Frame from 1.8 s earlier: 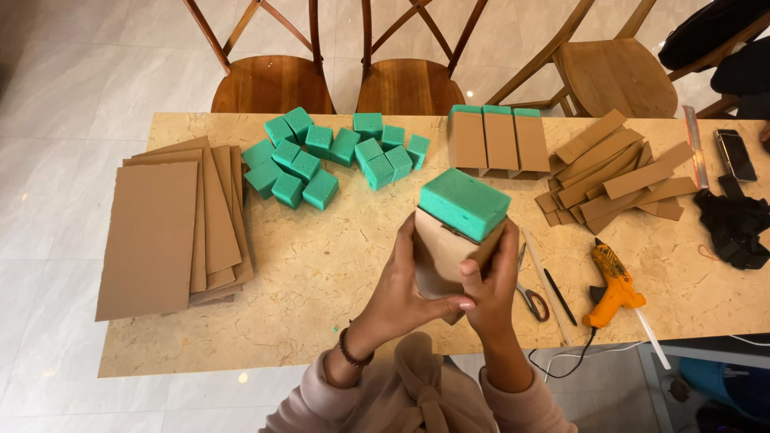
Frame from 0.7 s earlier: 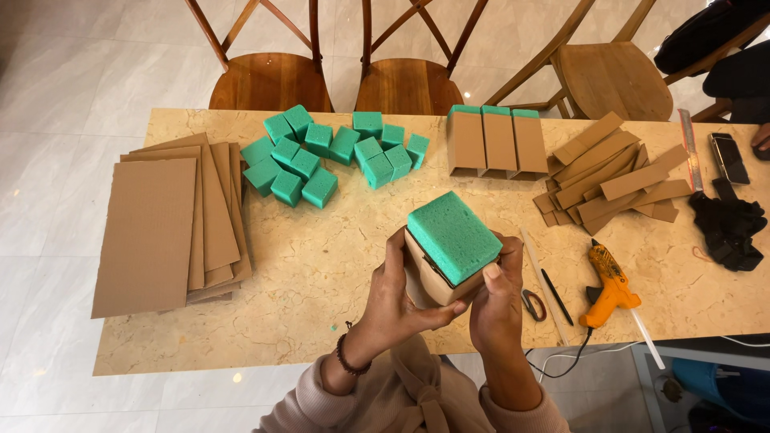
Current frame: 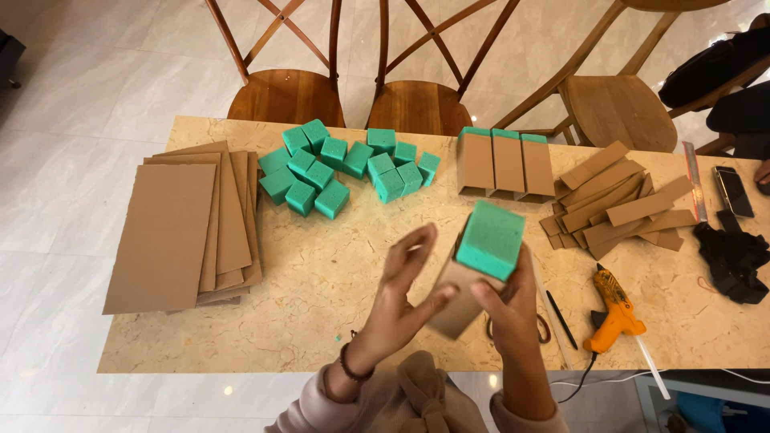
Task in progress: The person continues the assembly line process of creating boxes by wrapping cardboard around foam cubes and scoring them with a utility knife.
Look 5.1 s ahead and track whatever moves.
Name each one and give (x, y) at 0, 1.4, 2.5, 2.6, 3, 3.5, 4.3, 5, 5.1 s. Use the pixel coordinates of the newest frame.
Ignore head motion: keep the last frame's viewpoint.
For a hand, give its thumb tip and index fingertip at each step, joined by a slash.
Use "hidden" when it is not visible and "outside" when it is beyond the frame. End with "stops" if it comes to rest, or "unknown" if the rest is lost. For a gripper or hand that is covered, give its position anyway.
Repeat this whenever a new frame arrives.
cardboard box with green foam top: (476, 267) (446, 259) (450, 260) (451, 256) (432, 251) (470, 255) (485, 258) (475, 260) (464, 261)
left hand: (456, 296)/(433, 235) (464, 295)/(426, 266) (469, 296)/(429, 262) (470, 293)/(428, 253) (450, 289)/(418, 237) (413, 269)/(404, 233) (430, 282)/(420, 282) (435, 275)/(417, 246) (450, 280)/(429, 230)
right hand: (476, 292)/(492, 242) (461, 293)/(474, 255) (493, 267)/(490, 266) (499, 262)/(491, 266) (517, 258)/(493, 254) (479, 275)/(496, 243) (503, 274)/(514, 246) (490, 278)/(496, 252) (478, 281)/(481, 253)

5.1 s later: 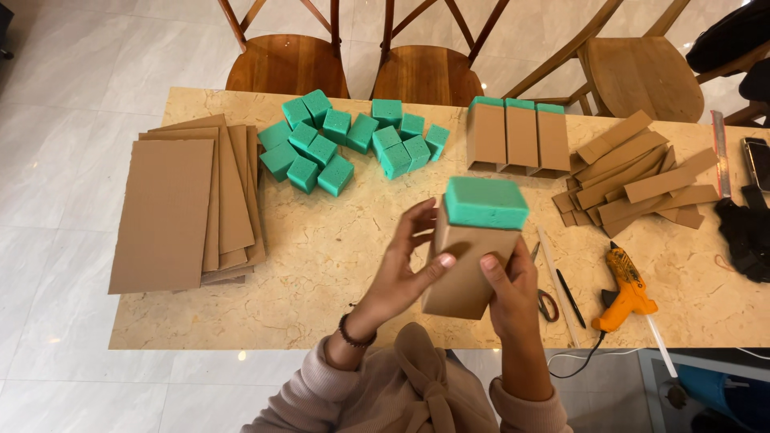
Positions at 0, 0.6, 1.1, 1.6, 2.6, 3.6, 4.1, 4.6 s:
cardboard box with green foam top: (474, 247) (472, 247) (475, 245) (466, 243) (580, 114) (560, 132) stops
rectangular cardboard sheet: (164, 214) (164, 214) (164, 214) (164, 214) (164, 214) (164, 214) (164, 213) (363, 227)
left hand: (458, 263)/(436, 209) (442, 257)/(443, 211) (449, 255)/(447, 212) (460, 267)/(441, 228) (393, 234)/(393, 232) (234, 253)/(211, 238) (141, 275)/(111, 294) (281, 267)/(276, 254)
right hand: (487, 263)/(491, 232) (498, 268)/(497, 228) (503, 265)/(508, 228) (509, 232)/(489, 227) (571, 125)/(613, 112) (373, 267)/(366, 259) (514, 275)/(512, 272) (526, 279)/(525, 273)

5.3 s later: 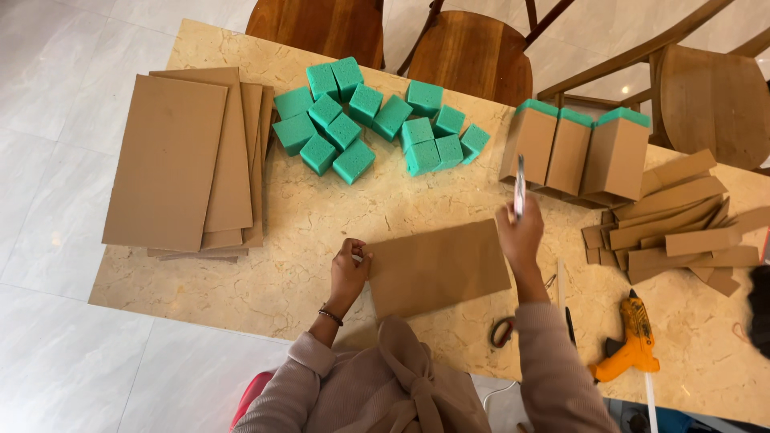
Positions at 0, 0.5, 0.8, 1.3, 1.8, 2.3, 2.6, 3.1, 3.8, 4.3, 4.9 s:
green foam block: (474, 143) (486, 157) (460, 253) (438, 277) (407, 263) (396, 252) (391, 247) (388, 246) (387, 246) (387, 245) (383, 239)
pink utility knife: (520, 189) (515, 151) (501, 244) (495, 283) (444, 254) (430, 248) (425, 244) (423, 248) (424, 251) (424, 250) (420, 240)
left hand: (371, 261)/(365, 251) (367, 261)/(361, 246) (431, 273)/(422, 241) (421, 303)/(414, 263) (395, 280)/(384, 271) (378, 271)/(368, 255) (377, 268)/(367, 253) (376, 259)/(368, 252) (377, 260)/(368, 251) (376, 257)/(367, 250) (376, 256)/(365, 236)
right hand: (503, 217)/(511, 214) (489, 184)/(511, 155) (470, 276)/(483, 240) (466, 311)/(478, 275) (425, 277)/(431, 269) (412, 266)/(421, 260) (410, 258)/(418, 256) (410, 261)/(417, 259) (410, 265)/(417, 259) (407, 264)/(415, 259) (391, 259)/(411, 225)

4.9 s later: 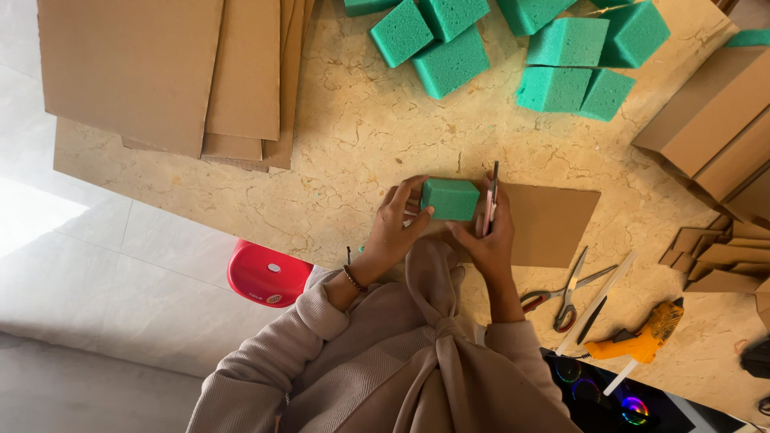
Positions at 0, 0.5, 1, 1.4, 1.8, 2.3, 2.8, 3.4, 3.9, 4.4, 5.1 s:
pink utility knife: (491, 201) (483, 194) (483, 198) (481, 197) (478, 196) (476, 193) (489, 224) (470, 221) (462, 245) (454, 279) (466, 285)
left hand: (432, 215)/(424, 180) (427, 221)/(422, 195) (427, 216)/(421, 189) (427, 217)/(412, 186) (425, 215)/(413, 186) (431, 215)/(450, 208) (437, 226)/(449, 214) (428, 227)/(462, 219) (427, 227)/(455, 214) (426, 225)/(456, 211) (423, 220)/(465, 211)
right hand: (449, 224)/(489, 183) (461, 214)/(478, 208) (460, 216)/(474, 212) (461, 216)/(474, 210) (456, 216)/(472, 208) (453, 214)/(473, 205) (480, 252)/(488, 239) (461, 242)/(465, 228) (455, 273)/(459, 254) (449, 303)/(453, 285) (463, 313)/(468, 294)

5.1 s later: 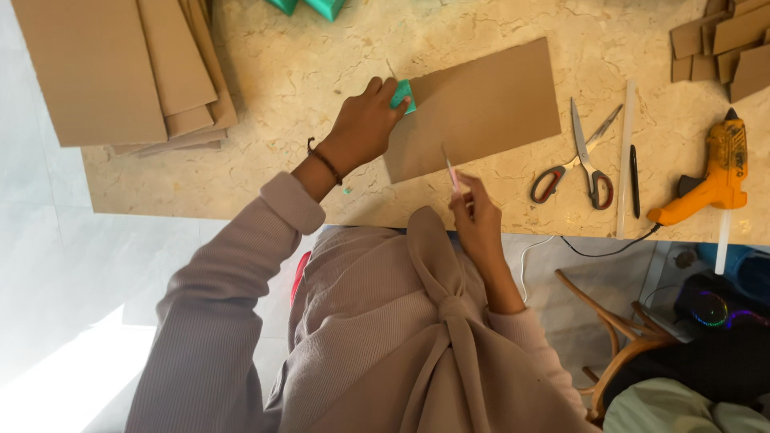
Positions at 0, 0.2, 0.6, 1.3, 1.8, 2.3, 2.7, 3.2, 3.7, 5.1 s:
rectangular cardboard sheet: (472, 111) (472, 111) (472, 111) (419, 126) (441, 128) (435, 137) (455, 113) (465, 98) (472, 95) (472, 95)
green foam block: (401, 97) (398, 96) (390, 97) (387, 101) (385, 106) (366, 119) (384, 113) (400, 109) (406, 109) (413, 96)
pink utility knife: (452, 176) (520, 144) (606, 144) (606, 144) (606, 144) (606, 144) (606, 144) (606, 144) (606, 144) (429, 113)
left hand: (380, 129)/(413, 101) (380, 123)/(411, 103) (383, 138)/(406, 110) (387, 127)/(406, 110) (385, 98)/(353, 103) (379, 118)/(340, 124) (355, 110)/(364, 122) (393, 126)/(390, 103) (400, 126)/(399, 131) (399, 123)/(421, 112)
right hand: (458, 202)/(457, 183) (518, 171)/(526, 141) (548, 117)/(559, 94) (426, 152)/(424, 104) (466, 148)/(456, 114) (490, 113)/(501, 71) (396, 122)/(403, 112) (409, 112)/(416, 110) (447, 107)/(441, 106) (438, 139)/(432, 132)

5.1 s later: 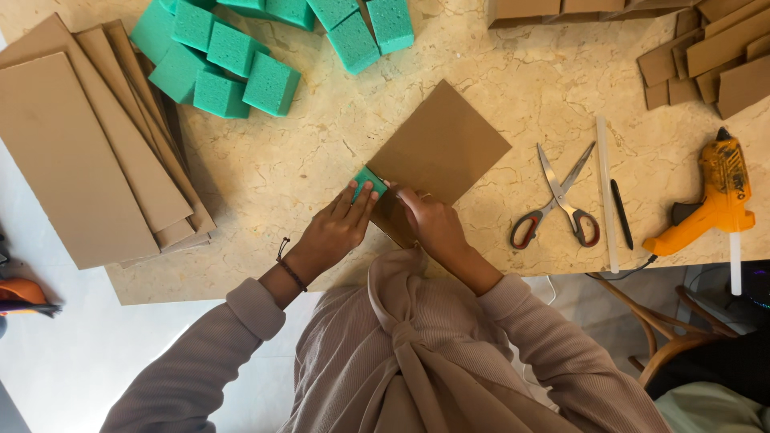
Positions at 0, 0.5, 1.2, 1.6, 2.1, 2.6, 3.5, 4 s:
rectangular cardboard sheet: (433, 159) (433, 159) (433, 159) (433, 159) (428, 157) (406, 198) (426, 194) (422, 188)
green foam block: (368, 185) (369, 186) (370, 184) (368, 183) (366, 182) (370, 183) (383, 178) (390, 176)
pink utility knife: (392, 188) (412, 206) (446, 237) (522, 240) (584, 210) (584, 210) (584, 210) (549, 176)
left hand: (359, 212)/(378, 200) (359, 210)/(378, 199) (362, 207)/(377, 198) (363, 207)/(377, 197) (359, 204)/(375, 196) (362, 202)/(376, 198) (386, 188)/(395, 179) (405, 232)/(395, 198)
right hand: (404, 211)/(398, 205) (426, 228)/(420, 224) (459, 261)/(451, 250) (512, 251)/(513, 247) (470, 148)/(491, 116) (425, 223)/(423, 203) (496, 248)/(493, 239) (545, 192)/(553, 181)

